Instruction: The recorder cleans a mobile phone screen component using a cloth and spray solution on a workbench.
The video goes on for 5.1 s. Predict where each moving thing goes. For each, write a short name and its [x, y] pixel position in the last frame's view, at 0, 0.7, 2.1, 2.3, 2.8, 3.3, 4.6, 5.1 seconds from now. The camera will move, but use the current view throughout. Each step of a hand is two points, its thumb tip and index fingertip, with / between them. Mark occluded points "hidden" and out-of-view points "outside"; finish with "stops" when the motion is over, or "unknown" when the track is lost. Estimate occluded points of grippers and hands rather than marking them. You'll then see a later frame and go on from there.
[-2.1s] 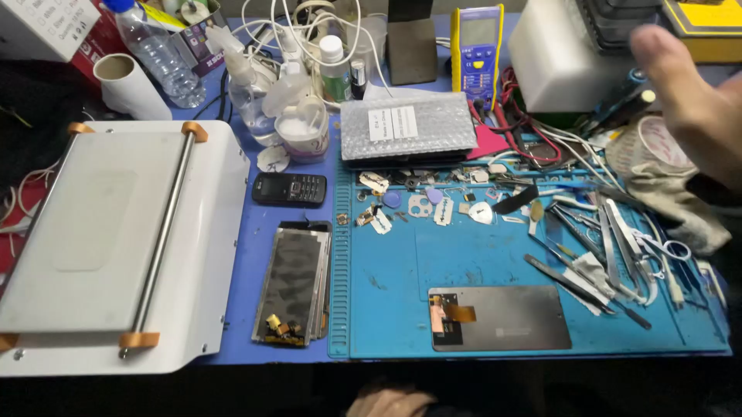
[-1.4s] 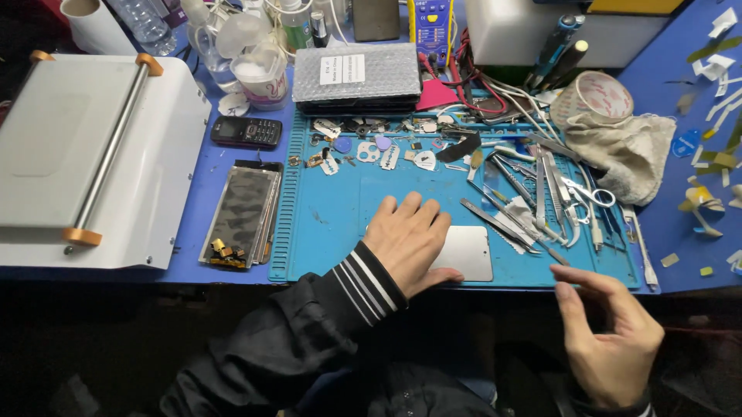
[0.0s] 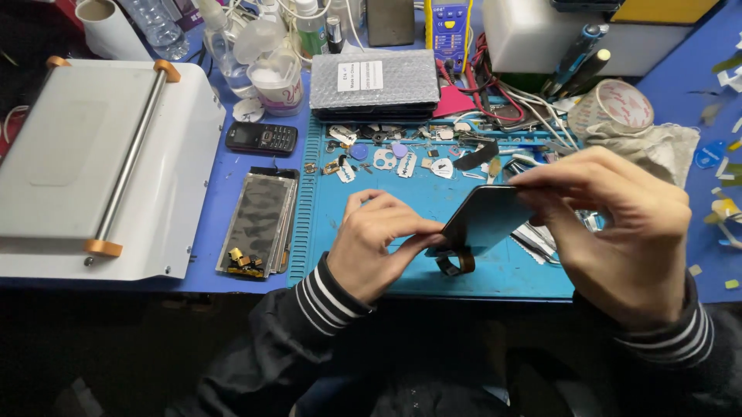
phone screen panel with orange flex cable: [481, 220] [454, 236] [335, 264] [369, 299] [278, 319] [272, 322] [343, 339] [296, 311]
off-white cleaning cloth: [649, 151] [649, 151] [606, 262] [443, 310] [390, 327] [381, 344] [498, 321] [373, 221]
bunch of metal tweezers and hand tools: [536, 237] [536, 237] [536, 237] [536, 237] [536, 237] [547, 199] [554, 209] [554, 209]
left hand: [440, 245]/[444, 236] [449, 276]/[444, 196] [357, 276]/[374, 222] [388, 319]/[405, 257] [355, 343]/[362, 299] [362, 337]/[352, 286] [392, 339]/[403, 297] [323, 310]/[330, 275]
right hand: [523, 198]/[521, 177] [486, 216]/[482, 191] [597, 290]/[592, 281] [444, 292]/[443, 258] [578, 228]/[584, 201] [555, 222]/[567, 213] [518, 323]/[499, 288] [381, 239]/[360, 207]

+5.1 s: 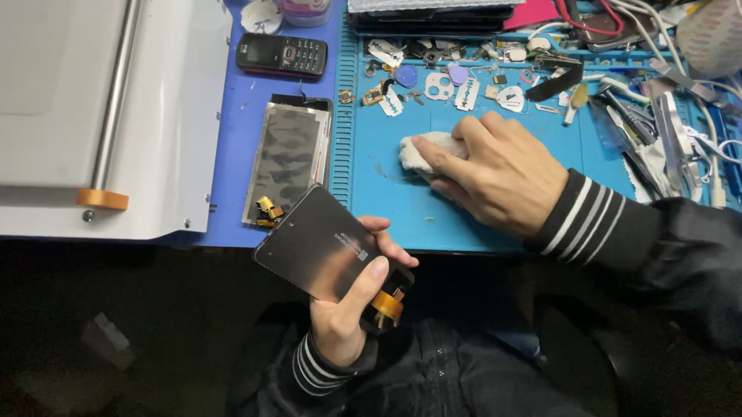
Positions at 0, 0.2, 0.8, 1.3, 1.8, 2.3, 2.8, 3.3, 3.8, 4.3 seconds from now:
phone screen panel with orange flex cable: [332, 255] [350, 253] [371, 262] [404, 261] [441, 257] [445, 243] [440, 239] [445, 224] [430, 221] [367, 208]
off-white cleaning cloth: [429, 154] [432, 160] [445, 147] [560, 144] [738, 266] outside outside [644, 247] [554, 190] [500, 219]
left hand: [384, 266]/[389, 224] [399, 264]/[406, 223] [422, 274]/[427, 225] [448, 280]/[461, 233] [498, 289]/[515, 244] [488, 276]/[502, 226] [486, 273]/[498, 221] [487, 252]/[503, 211] [472, 242]/[486, 203] [402, 211]/[415, 169]
right hand: [440, 177]/[415, 136] [460, 167]/[423, 140] [482, 162]/[445, 143] [589, 163]/[526, 131] outside/[667, 242] outside outside [579, 213]/[558, 188] [546, 228]/[518, 177] [533, 254]/[490, 223]

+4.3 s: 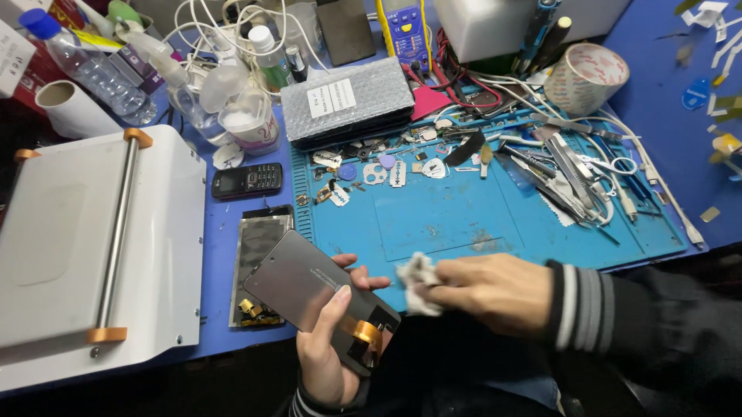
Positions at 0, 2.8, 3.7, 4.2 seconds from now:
phone screen panel with orange flex cable: [319, 299] [431, 236] [425, 243] [418, 242]
off-white cleaning cloth: [421, 285] [547, 256] [519, 243] [578, 245]
left hand: [346, 295]/[354, 258] [435, 248]/[417, 203] [419, 259]/[396, 214] [418, 272]/[393, 233]
right hand: [474, 306]/[432, 287] [626, 387]/outside [507, 272]/[521, 238] [587, 246]/[603, 225]

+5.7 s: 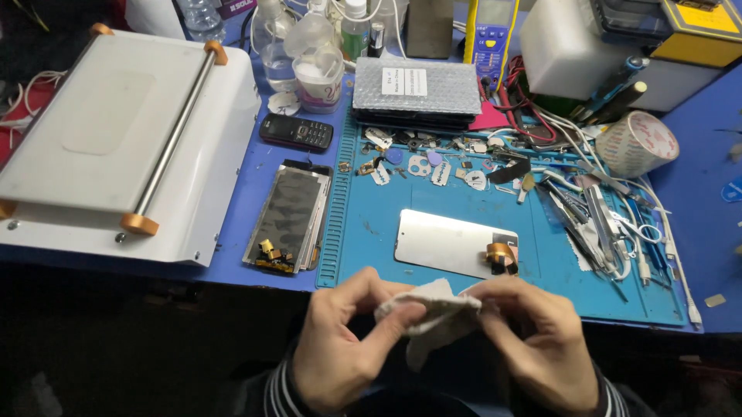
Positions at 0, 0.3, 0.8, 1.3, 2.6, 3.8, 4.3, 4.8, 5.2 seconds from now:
off-white cleaning cloth: [431, 315] [367, 298] [410, 336] [420, 289] [440, 308] [346, 248] [321, 351] [272, 331] [271, 308]
clear spray bottle: [276, 52] [276, 52] [276, 52] [276, 52] [276, 52] [276, 52] [276, 52] [276, 52] [274, 36]
left hand: [420, 318]/[395, 328] [356, 258]/[341, 272] [403, 355]/[410, 264] [356, 266]/[355, 305] [416, 326]/[431, 286] [328, 277]/[313, 209] [352, 332]/[343, 340] [309, 289]/[311, 312] [302, 286]/[321, 299]
right hand: [483, 321]/[468, 298] [449, 411]/[440, 403] [447, 245]/[439, 232] [474, 219]/[459, 206] [501, 278]/[474, 257] [469, 200]/[454, 192] [369, 300]/[362, 304] outside outside

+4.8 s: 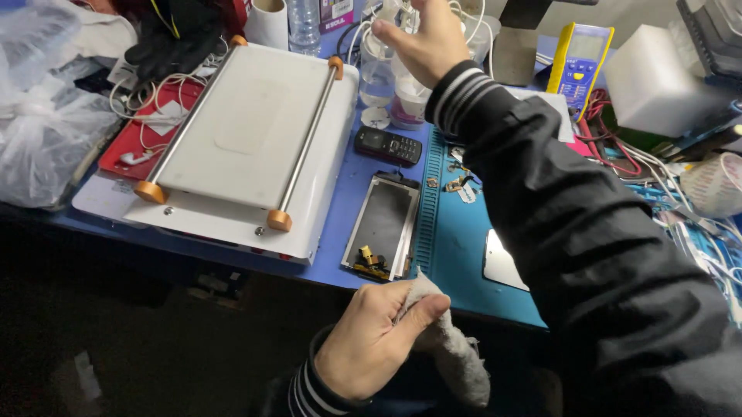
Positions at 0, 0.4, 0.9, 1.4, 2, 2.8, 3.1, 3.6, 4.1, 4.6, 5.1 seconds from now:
off-white cleaning cloth: [450, 342] [450, 321] [448, 325] [423, 354] [417, 361] [406, 346] [409, 332] [419, 329] [450, 343] [518, 360] [622, 349]
clear spray bottle: [377, 67] [381, 59] [675, 157] outside outside [397, 37] [373, 48] [367, 60] [368, 73] stops
left hand: [445, 303]/[438, 325] [444, 299]/[448, 314] [434, 303]/[425, 340] [423, 294]/[389, 338] [420, 303]/[391, 349] [413, 295]/[440, 306] [413, 289]/[411, 336] [417, 297]/[383, 346] [448, 315]/[457, 341] [522, 335]/[530, 334] [610, 318]/[607, 333]
right hand: [376, 27]/outside [381, 24]/[396, 3] outside/[693, 88] [544, 414]/[486, 354] [496, 394]/[462, 376] outside/[458, 6] [369, 7]/outside [371, 34]/outside [446, 261]/[429, 228] [522, 365]/[514, 349] [663, 350]/[638, 341]

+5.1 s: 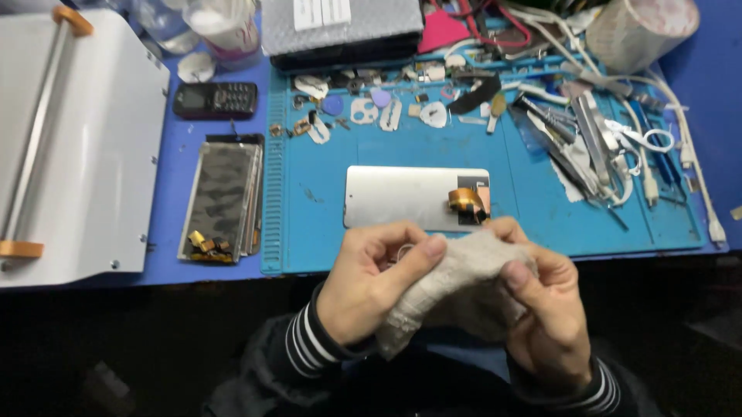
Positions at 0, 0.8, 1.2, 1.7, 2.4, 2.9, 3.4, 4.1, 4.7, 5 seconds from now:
phone screen panel with orange flex cable: [417, 198] [417, 198] [417, 198] [409, 206] [405, 206] [407, 208] [410, 213] [405, 208] [410, 209] [411, 210]
off-white cleaning cloth: [458, 284] [500, 289] [513, 254] [472, 236] [439, 235] [409, 247] [382, 257] [375, 242] stops
left hand: [438, 252]/[441, 269] [477, 320]/[476, 306] [403, 259]/[385, 203] [391, 249]/[369, 177] [375, 249]/[364, 181] [345, 244]/[361, 184] [338, 243]/[356, 185] [335, 243]/[352, 174] [337, 244]/[357, 179] [336, 242]/[356, 180]
right hand: [506, 271]/[481, 267] [509, 315]/[500, 281] [510, 264]/[497, 247] [493, 256]/[471, 237] [458, 250]/[437, 232] [442, 252]/[422, 241] [408, 260]/[397, 251] [405, 255]/[383, 241] [401, 261]/[380, 243] [398, 264]/[378, 247]

